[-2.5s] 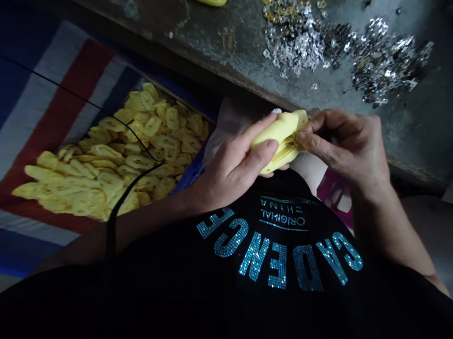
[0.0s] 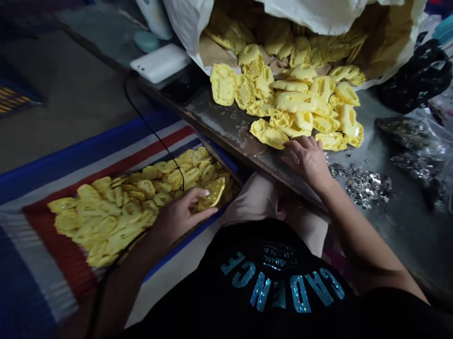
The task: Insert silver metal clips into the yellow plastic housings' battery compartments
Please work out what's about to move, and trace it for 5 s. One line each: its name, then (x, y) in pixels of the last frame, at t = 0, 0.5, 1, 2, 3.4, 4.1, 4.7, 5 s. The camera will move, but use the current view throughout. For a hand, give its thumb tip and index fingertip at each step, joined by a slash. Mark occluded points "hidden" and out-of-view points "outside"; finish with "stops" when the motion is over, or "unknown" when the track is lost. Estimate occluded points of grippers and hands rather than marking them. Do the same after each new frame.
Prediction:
yellow plastic housing: (269, 135) (261, 167) (306, 207) (311, 210) (320, 210) (325, 207) (326, 218) (336, 207)
left hand: (216, 208)/(207, 195) (251, 178)/(245, 149) (305, 201)/(292, 198) (314, 199)/(301, 200) (323, 189)/(327, 209) (331, 212)/(322, 209) (335, 223)/(322, 213) (338, 226)/(318, 221)
right hand: (283, 157)/(282, 150) (288, 177)/(287, 179) (347, 201)/(341, 197) (348, 212)/(349, 201) (327, 220)/(329, 207) (320, 222)/(320, 212) (332, 224)/(337, 213) (322, 228)/(323, 219)

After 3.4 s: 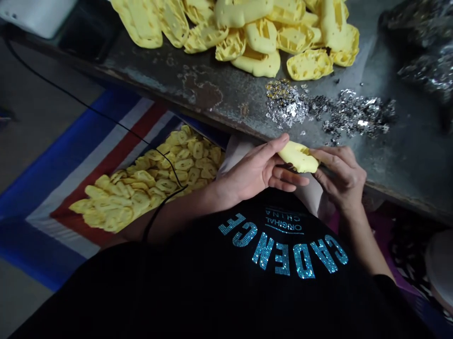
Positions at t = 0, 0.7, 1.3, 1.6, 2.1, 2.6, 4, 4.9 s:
yellow plastic housing: (298, 157) (302, 152) (300, 164) (312, 148) (312, 149) (295, 163) (302, 155) (307, 154)
left hand: (290, 128)/(303, 154) (298, 154)/(294, 155) (299, 164)/(295, 159) (304, 167)/(288, 168) (295, 163)/(282, 167) (279, 145)/(285, 155) (291, 157)/(278, 153) (301, 149)/(286, 153)
right hand: (309, 167)/(307, 152) (299, 171)/(298, 160) (312, 170)/(313, 155) (301, 176)/(303, 167) (308, 172)/(300, 165) (309, 175)/(308, 165) (368, 152)/(364, 148) (357, 159)/(353, 156)

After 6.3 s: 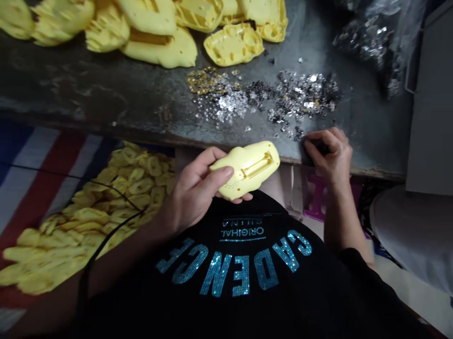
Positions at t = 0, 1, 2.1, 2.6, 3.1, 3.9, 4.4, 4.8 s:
yellow plastic housing: (246, 169) (243, 173) (238, 175) (238, 178) (249, 180) (262, 196) (273, 213) (279, 199)
silver metal clip: (304, 137) (273, 156) (269, 160) (260, 164) (272, 168) hidden hidden hidden
left hand: (239, 167)/(227, 169) (236, 168)/(230, 172) (233, 169)/(229, 173) (236, 179)/(229, 179) (249, 199)/(237, 191) (260, 257)/(259, 181) (270, 270)/(284, 180) (259, 261)/(286, 178)
right hand: (304, 141)/(304, 139) (277, 163)/(271, 166) (280, 167)/(263, 159) (279, 163)/(273, 157) (269, 169)/(273, 154) (275, 181)/(276, 165) (283, 189)/(293, 173) (287, 185)/(295, 170)

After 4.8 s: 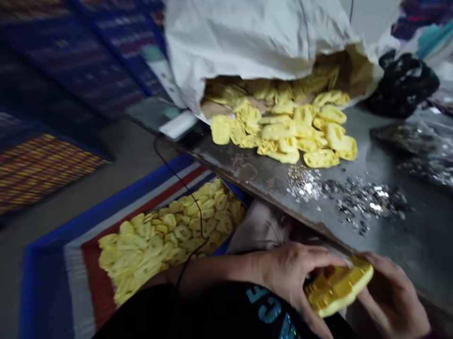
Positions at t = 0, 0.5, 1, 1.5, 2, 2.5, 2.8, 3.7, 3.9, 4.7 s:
yellow plastic housing: (340, 285) (306, 236) (307, 231) (295, 230) (302, 235) (304, 243) (304, 243) (314, 237) (317, 243) (314, 247)
silver metal clip: hidden hidden hidden (340, 218) (326, 239) (317, 246) (316, 244) (322, 248) (326, 250) (323, 252)
left hand: outside/(351, 264) (316, 250)/(303, 232) (302, 241)/(301, 214) (290, 221)/(283, 223) (303, 222)/(293, 225) (307, 232)/(298, 236) (307, 232)/(298, 236) (320, 251)/(306, 244) (322, 249)/(308, 245) (314, 244)/(305, 242)
right hand: (349, 274)/(360, 260) (329, 258)/(334, 229) (315, 253)/(314, 241) (345, 222)/(343, 221) (329, 242)/(329, 242) (320, 253)/(316, 251) (321, 250)/(316, 256) (319, 253)/(325, 223) (324, 257)/(328, 226) (332, 254)/(329, 224)

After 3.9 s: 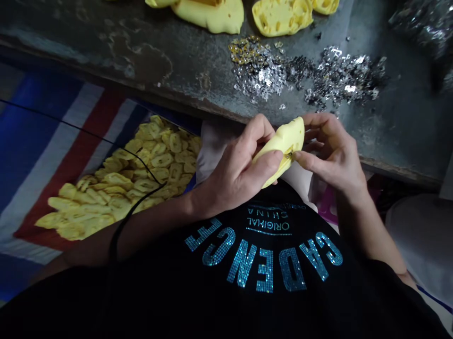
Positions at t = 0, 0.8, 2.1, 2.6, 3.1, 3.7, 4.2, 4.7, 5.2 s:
yellow plastic housing: (280, 149) (278, 154) (279, 148) (299, 177) (300, 171) (224, 140) (243, 150) (252, 155) (249, 155)
silver metal clip: (292, 153) (288, 156) (288, 158) hidden hidden (241, 136) (259, 148) hidden hidden
silver metal clip: hidden hidden hidden hidden hidden hidden (286, 135) (270, 143) (263, 144)
left hand: (286, 152)/(269, 153) (277, 150)/(266, 152) (283, 158)/(268, 157) (288, 226)/(301, 165) (284, 217)/(296, 173) (208, 154)/(219, 109) (225, 156)/(241, 122) (243, 162)/(253, 122) (246, 158)/(259, 119)
right hand: (289, 161)/(295, 127) (298, 155)/(296, 124) (285, 161)/(292, 122) unknown

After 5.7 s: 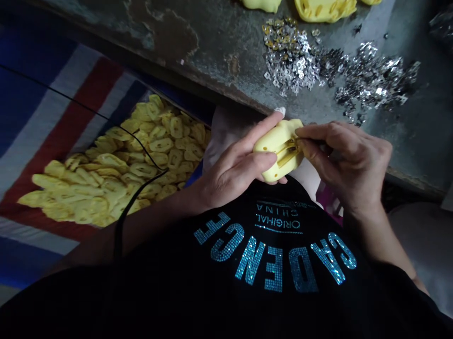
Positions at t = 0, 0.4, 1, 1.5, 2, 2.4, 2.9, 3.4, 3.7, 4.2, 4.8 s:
yellow plastic housing: (280, 150) (282, 149) (311, 164) (301, 148) (122, 139) hidden hidden hidden hidden hidden hidden
yellow plastic housing: outside outside outside outside outside outside (298, 167) (300, 150) (302, 145) stops
silver metal clip: hidden hidden hidden hidden hidden hidden (355, 131) (336, 136) (327, 145) (329, 142) (328, 142)
left hand: (283, 153)/(287, 112) (280, 153)/(286, 110) (306, 209)/(324, 128) (289, 195)/(295, 151) (160, 147)/(146, 127) (221, 86)/(242, 100) (298, 158)/(286, 143) (295, 136)/(285, 123) (301, 140)/(295, 122) (300, 152)/(300, 122) (295, 146)/(297, 116)
right hand: (301, 140)/(294, 140) (305, 141)/(302, 126) (311, 159)/(321, 126) (308, 143)/(327, 105) outside (333, 51)/(320, 30) (353, 139)/(350, 134) (338, 139)/(337, 139) (329, 152)/(330, 150) (329, 153)/(327, 147) (332, 156)/(328, 142)

